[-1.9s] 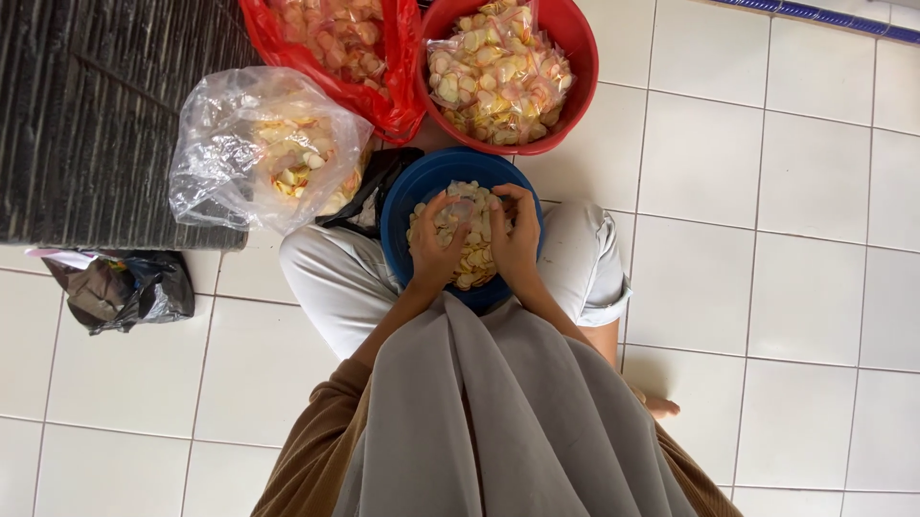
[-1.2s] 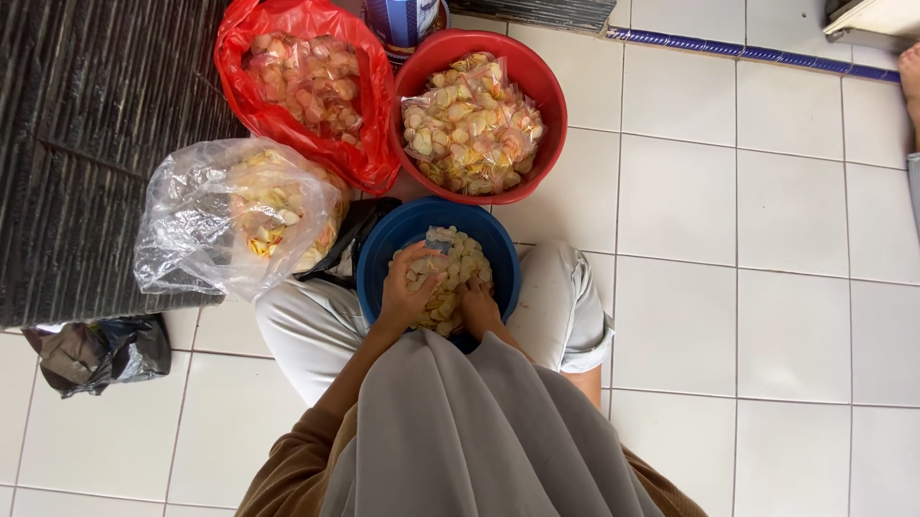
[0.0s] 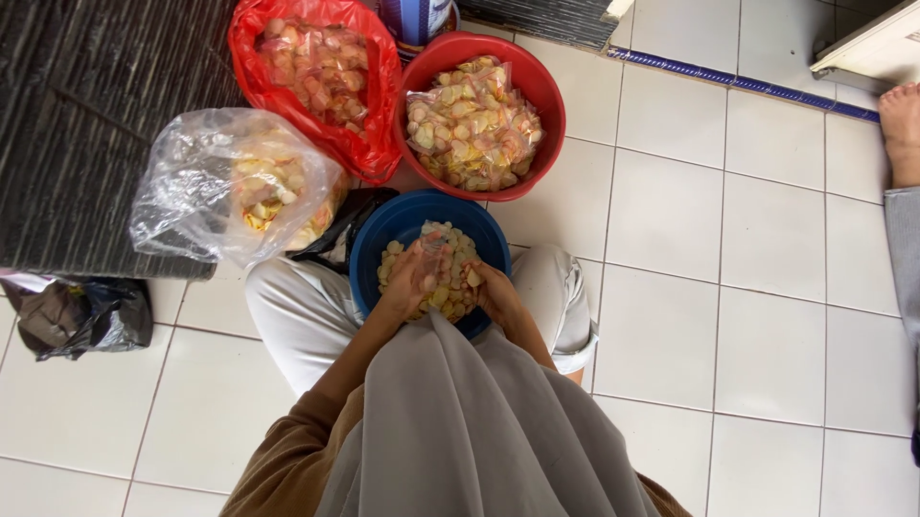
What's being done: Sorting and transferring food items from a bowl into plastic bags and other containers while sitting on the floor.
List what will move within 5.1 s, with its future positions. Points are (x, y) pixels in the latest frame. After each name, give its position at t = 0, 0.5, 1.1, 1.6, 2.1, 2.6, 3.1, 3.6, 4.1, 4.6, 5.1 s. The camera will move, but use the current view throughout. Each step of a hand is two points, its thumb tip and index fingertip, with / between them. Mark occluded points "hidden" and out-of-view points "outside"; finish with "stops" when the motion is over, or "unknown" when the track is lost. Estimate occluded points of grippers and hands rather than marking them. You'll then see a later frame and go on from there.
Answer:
small clear plastic bag: (431, 267) (431, 298) (434, 307) (436, 307) (434, 305) (426, 312) (414, 312) (389, 263) (384, 266) (404, 277) (421, 289)
handful of pale round crackers: hidden hidden hidden hidden hidden hidden hidden hidden (442, 274) (456, 261) (456, 270)
left hand: (420, 244)/(440, 233) (429, 279)/(442, 279) (428, 287)/(443, 284) (434, 282)/(449, 299) (434, 280)/(444, 301) (426, 268)/(437, 291) (429, 317)/(433, 313) (358, 251)/(402, 263) (368, 264)/(391, 243) (413, 281)/(399, 254) (444, 295)/(423, 265)
right hand: (471, 262)/(461, 267) (447, 277)/(443, 266) (434, 296)/(429, 283) (443, 294)/(430, 288) (442, 279)/(427, 271) (419, 303)/(425, 293) (436, 280)/(431, 272) (450, 246)/(449, 233) (432, 275)/(436, 267) (456, 259)/(452, 252) (455, 269)/(452, 261)

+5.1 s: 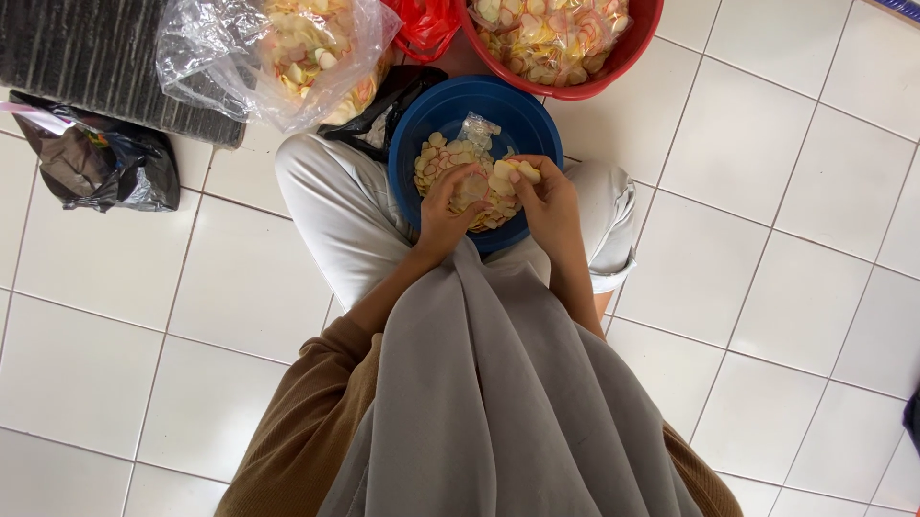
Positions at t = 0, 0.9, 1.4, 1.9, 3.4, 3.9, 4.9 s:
small clear plastic bag: (469, 190) (484, 181) (485, 183) (482, 182) (475, 168) (443, 161) (396, 185)
handful of pale round crackers: (515, 172) (518, 162) (505, 175) (495, 176) hidden hidden hidden
left hand: (492, 200)/(474, 162) (503, 191)/(483, 155) (502, 190)/(483, 154) (501, 191)/(481, 155) (480, 150)/(507, 153) (437, 140)/(457, 148) (358, 160)/(402, 138)
right hand: (514, 171)/(511, 161) (520, 163)/(518, 152) (503, 170)/(502, 164) (502, 176)/(495, 162) (528, 144)/(520, 133) (507, 156)/(500, 145) (419, 187)/(415, 172)

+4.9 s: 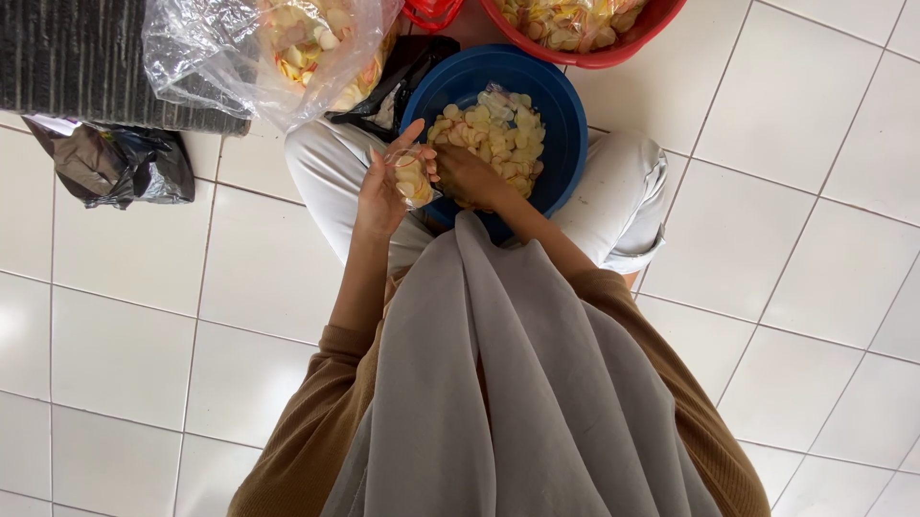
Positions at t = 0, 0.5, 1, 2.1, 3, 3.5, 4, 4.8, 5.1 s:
small clear plastic bag: (411, 177) (413, 184) (420, 191) (489, 156) (490, 159) (489, 152) (496, 149) (470, 214) (472, 221)
left hand: (370, 154)/(416, 124) (378, 163)/(422, 133) (386, 171)/(429, 138) (480, 132)/(514, 115) (474, 116)/(516, 129) (480, 121)/(488, 128) (482, 130)/(480, 132) (471, 221)/(463, 225) (467, 230)/(466, 234)
right hand: (435, 171)/(430, 154) (458, 182)/(459, 137) (469, 173)/(463, 160) (512, 136)/(504, 114) (492, 169)/(498, 153) (503, 141)/(522, 124) (507, 137)/(519, 140) (475, 223)/(486, 222) (470, 232)/(481, 231)

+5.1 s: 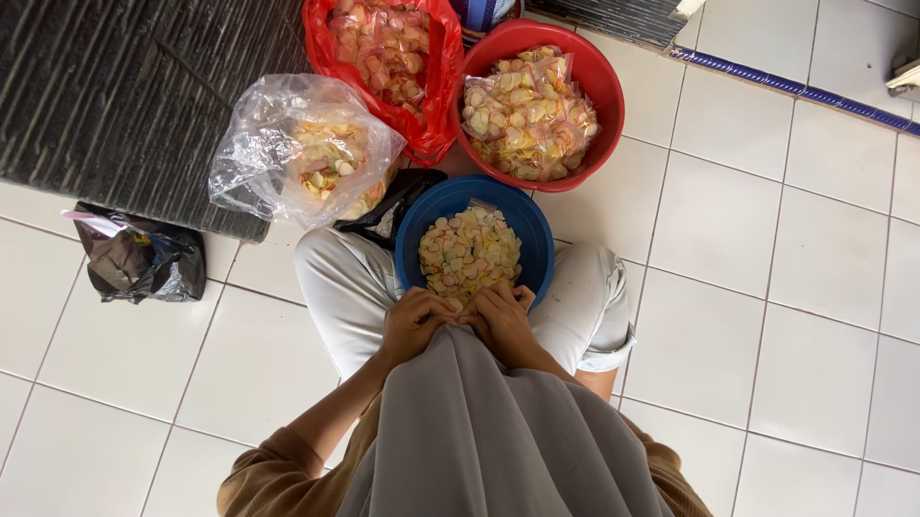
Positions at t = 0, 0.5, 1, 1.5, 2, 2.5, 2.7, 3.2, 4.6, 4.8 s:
small clear plastic bag: (459, 306) (447, 292) (457, 274) (470, 242) (491, 179) (521, 159) (521, 159) hidden hidden hidden
small clear plastic bag: (484, 210) (484, 210) (484, 210) (484, 210) (484, 210) (484, 210) (484, 210) (488, 215) (471, 238) (465, 238)
left hand: (454, 315)/(453, 318) (444, 282)/(443, 288) (477, 295)/(466, 237) (474, 249)/(470, 216) (481, 182)/(464, 171) (520, 179)/(534, 162) (427, 304)/(531, 329) (380, 508)/(462, 478) (504, 252)/(458, 201) (496, 249)/(440, 202)
right hand: (457, 316)/(466, 315) (453, 290)/(464, 289) (469, 262)/(476, 269) (492, 218)/(494, 228) (504, 176)/(511, 182) (540, 189)/(551, 177) (521, 216)/(529, 205) (502, 228)/(509, 217) (498, 236)/(493, 258) (491, 239)/(488, 255)

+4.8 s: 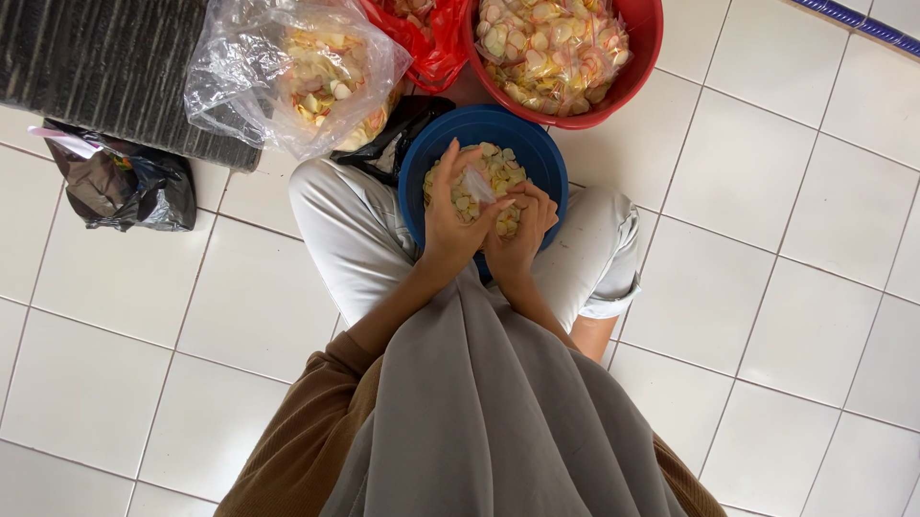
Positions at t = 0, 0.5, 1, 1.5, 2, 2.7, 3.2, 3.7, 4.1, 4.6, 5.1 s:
small clear plastic bag: (476, 187) (464, 187) (467, 224) (467, 242) (435, 193) (429, 176) (439, 179) (445, 182) (452, 190) stops
left hand: (509, 199)/(449, 142) (491, 195)/(420, 152) (481, 233)/(466, 195) (472, 245)/(476, 218) (444, 198)/(433, 181) (440, 184)/(415, 151) (450, 189)/(430, 155) (453, 195)/(439, 159) (459, 202)/(451, 167) stops
right hand: (505, 188)/(500, 206) (492, 200)/(499, 195) (463, 230)/(470, 231) (459, 248)/(467, 234) (512, 212)/(511, 201) (446, 189)/(445, 179) (492, 188)/(486, 192) (496, 193)/(497, 201) (478, 191)/(491, 193) (477, 189)/(488, 189) (471, 188)/(476, 186)

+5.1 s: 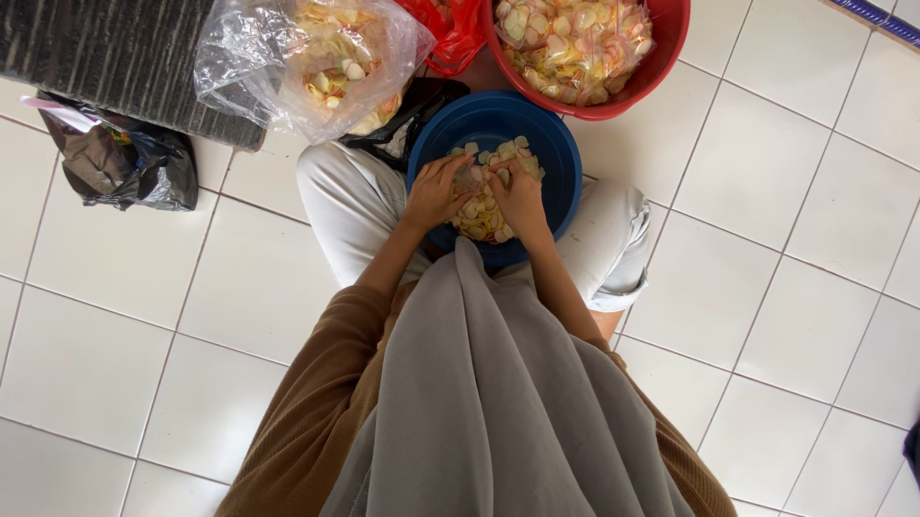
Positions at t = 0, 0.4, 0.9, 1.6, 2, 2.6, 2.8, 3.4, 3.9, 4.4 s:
handful of pink and yellow crackers: hidden hidden hidden hidden hidden (510, 186) (508, 185) (489, 182) (488, 177) (486, 175)
right hand: (488, 175)/(492, 172) (492, 170)/(490, 166) (490, 174)/(487, 156) (508, 179)/(509, 154) (465, 216)/(456, 208) (513, 171)/(502, 173) (504, 177)/(503, 175) (485, 178)/(479, 170) (484, 172)/(480, 169) (486, 167)/(482, 167)

